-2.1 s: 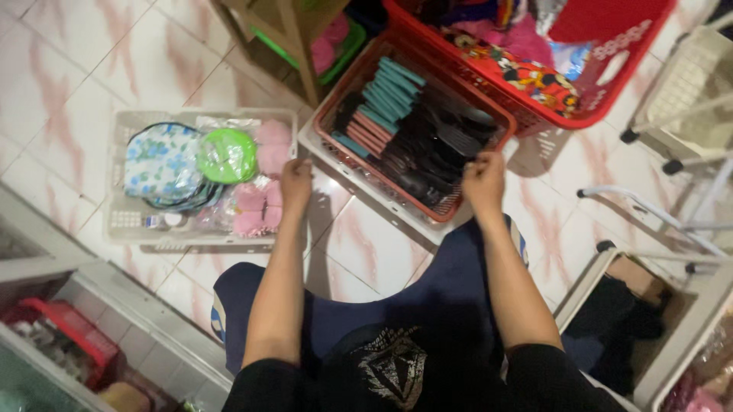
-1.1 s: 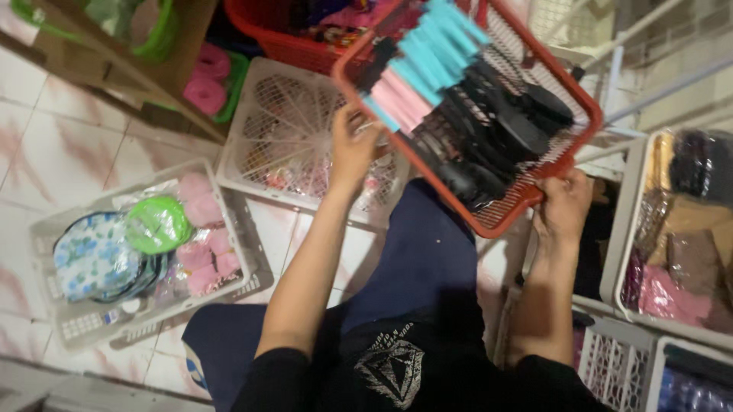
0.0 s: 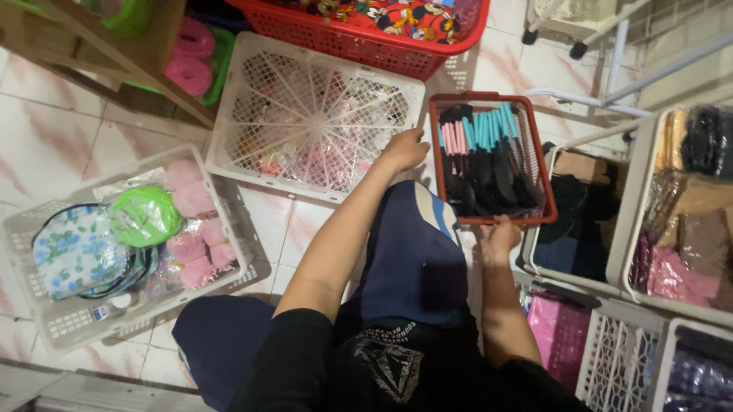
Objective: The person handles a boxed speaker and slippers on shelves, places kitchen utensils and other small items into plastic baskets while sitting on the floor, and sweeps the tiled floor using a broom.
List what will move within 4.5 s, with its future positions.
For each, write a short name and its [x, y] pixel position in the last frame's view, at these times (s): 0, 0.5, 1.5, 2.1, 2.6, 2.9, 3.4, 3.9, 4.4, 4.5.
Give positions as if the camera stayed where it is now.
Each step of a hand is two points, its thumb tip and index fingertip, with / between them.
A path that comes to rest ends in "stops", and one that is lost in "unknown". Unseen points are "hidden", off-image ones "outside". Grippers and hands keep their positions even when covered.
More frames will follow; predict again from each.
red-brown basket of kitchen utensils: [491, 158] [478, 161] stops
white basket of packaged goods: [124, 246] [124, 246] [140, 248] [81, 273] [235, 192] [303, 166] [312, 112] [321, 114] stops
left hand: [429, 145]/[424, 135] [396, 144]/[393, 136] [123, 321]/[124, 331] [79, 366]/[66, 383] [188, 289]/[164, 293] [254, 262]/[239, 264] [267, 181]/[253, 181] [172, 141]/[184, 147] [173, 116]/[180, 132] [175, 114]/[184, 128]
right hand: [502, 212]/[501, 211] [480, 201]/[480, 197] [237, 245]/[243, 231] [237, 261]/[228, 244] [373, 244]/[365, 225] [430, 227]/[423, 204] [415, 172]/[413, 158] [407, 168]/[413, 155] stops

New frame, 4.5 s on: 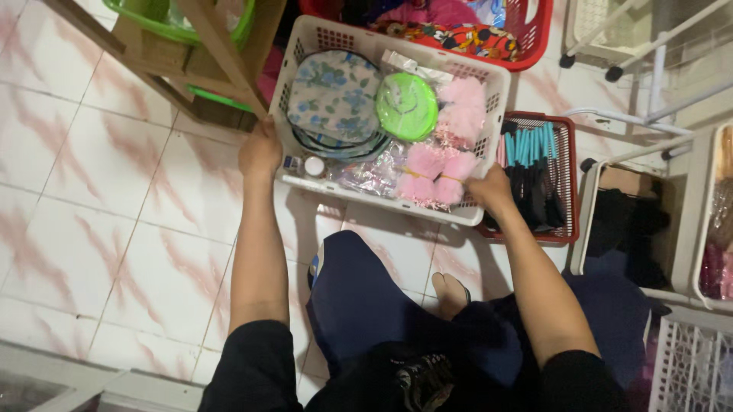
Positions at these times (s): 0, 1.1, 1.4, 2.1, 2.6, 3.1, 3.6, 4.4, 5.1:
red-brown basket of kitchen utensils: [533, 176] [533, 176] [533, 176] [532, 170] [608, 135] [553, 86] [405, 112] [398, 117] [392, 125]
white basket of packaged goods: [387, 120] [379, 118] [365, 120] stops
large red laundry basket: [441, 25] [441, 25] [441, 25] [441, 25] [441, 25] [441, 25] [441, 25] [441, 25] outside
left hand: [266, 119]/[266, 133] [310, 108]/[278, 94] [511, 174]/[504, 161] [496, 199]/[484, 197] [547, 190]/[536, 170] [525, 184]/[503, 166] [444, 201]/[421, 198] [379, 158]/[363, 174] [464, 28]/[447, 18]
right hand: [470, 180]/[475, 169] [477, 172]/[484, 164] [547, 196]/[541, 197] [547, 224]/[545, 218] [613, 220]/[616, 218] [620, 179]/[620, 171] [507, 142]/[500, 139] [531, 93]/[527, 108] [515, 53]/[501, 61]

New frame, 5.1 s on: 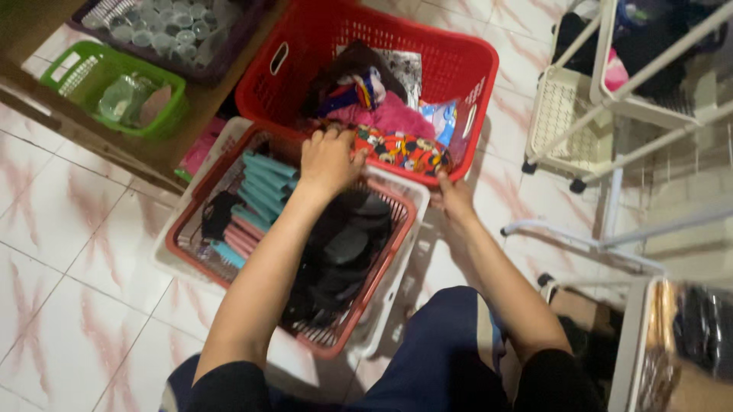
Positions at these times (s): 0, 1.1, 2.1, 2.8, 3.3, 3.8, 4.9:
red-brown basket of kitchen utensils: [292, 235] [292, 235] [292, 235] [292, 235] [302, 230] [314, 225] [277, 266]
white basket of packaged goods: [286, 250] [286, 250] [286, 250] [286, 250] [316, 231] [311, 230] [288, 269]
white basket with lattice lid: hidden hidden hidden hidden [408, 275] hidden [376, 346]
large red laundry basket: [369, 89] [399, 59] [386, 34] [398, 34] [391, 54] stops
left hand: [363, 154]/[349, 142] [367, 137]/[351, 135] [382, 112]/[365, 87] [288, 126]/[282, 115] [170, 194]/[168, 205] [153, 246]/[172, 247] [183, 332]/[188, 325]
right hand: [441, 171]/[432, 175] [444, 95]/[454, 90] [415, 84]/[433, 64] [429, 74]/[424, 79] [415, 200]/[404, 194] [419, 162]/[413, 174] [349, 234]/[354, 235]

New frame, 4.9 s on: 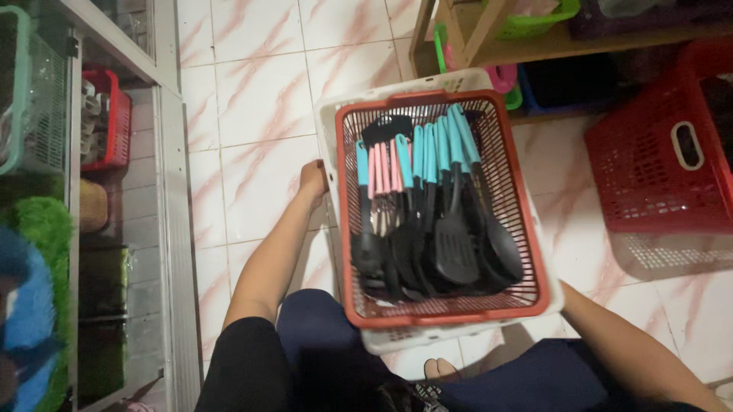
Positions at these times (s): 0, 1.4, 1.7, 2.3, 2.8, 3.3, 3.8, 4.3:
red-brown basket of kitchen utensils: [439, 208] [341, 83] [335, 50] [346, 33] outside stops
white basket of packaged goods: [435, 217] [369, 174] [361, 116] [368, 91] [375, 120] stops
white basket with lattice lid: [424, 341] [364, 209] [360, 147] [367, 116] [365, 94] stops
left hand: [331, 168]/[336, 167] [300, 195]/[304, 195] [294, 141]/[300, 139] [308, 104]/[311, 104] [373, 126]/[373, 123] outside unknown
right hand: [497, 249]/[494, 254] [425, 171]/[430, 166] [424, 139]/[429, 133] [428, 124]/[429, 116] [452, 118]/[458, 100] outside unknown

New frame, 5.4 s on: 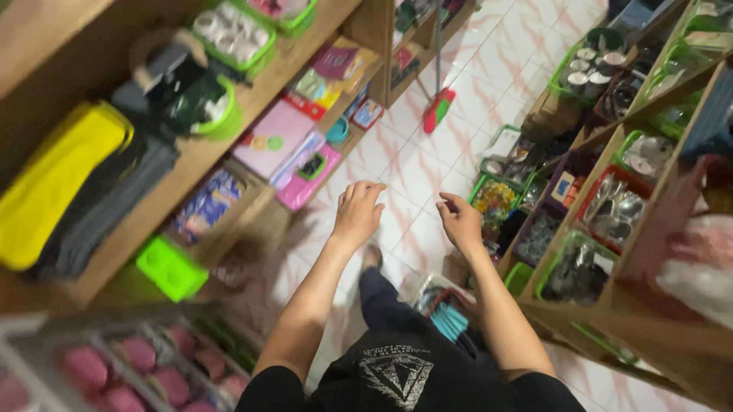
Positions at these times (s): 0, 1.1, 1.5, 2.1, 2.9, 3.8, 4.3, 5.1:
red and green broom: [439, 109] [439, 109] outside [436, 13] outside outside outside outside
left hand: [381, 205]/[383, 190] outside outside [451, 4]/[437, 5] outside outside outside outside
right hand: [440, 202]/[443, 203] outside outside outside outside outside outside outside

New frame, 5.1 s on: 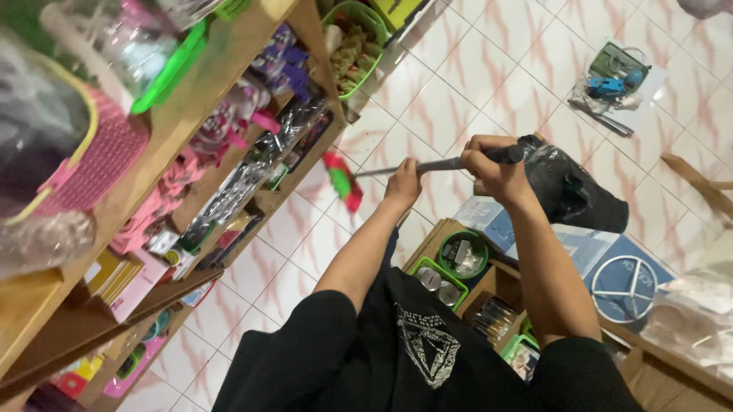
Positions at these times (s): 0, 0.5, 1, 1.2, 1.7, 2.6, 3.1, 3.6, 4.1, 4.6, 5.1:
red and green broom: [342, 181] [454, 90] [392, 130] [430, 104] outside outside outside outside outside outside outside
left hand: [421, 170]/[416, 165] [507, 100]/[502, 93] [462, 114]/[462, 111] [487, 94]/[490, 87] outside outside outside outside outside outside outside
right hand: [466, 156]/[477, 170] [560, 58]/[567, 74] [566, 19]/[573, 42] outside/[596, 18] outside outside outside outside outside outside outside

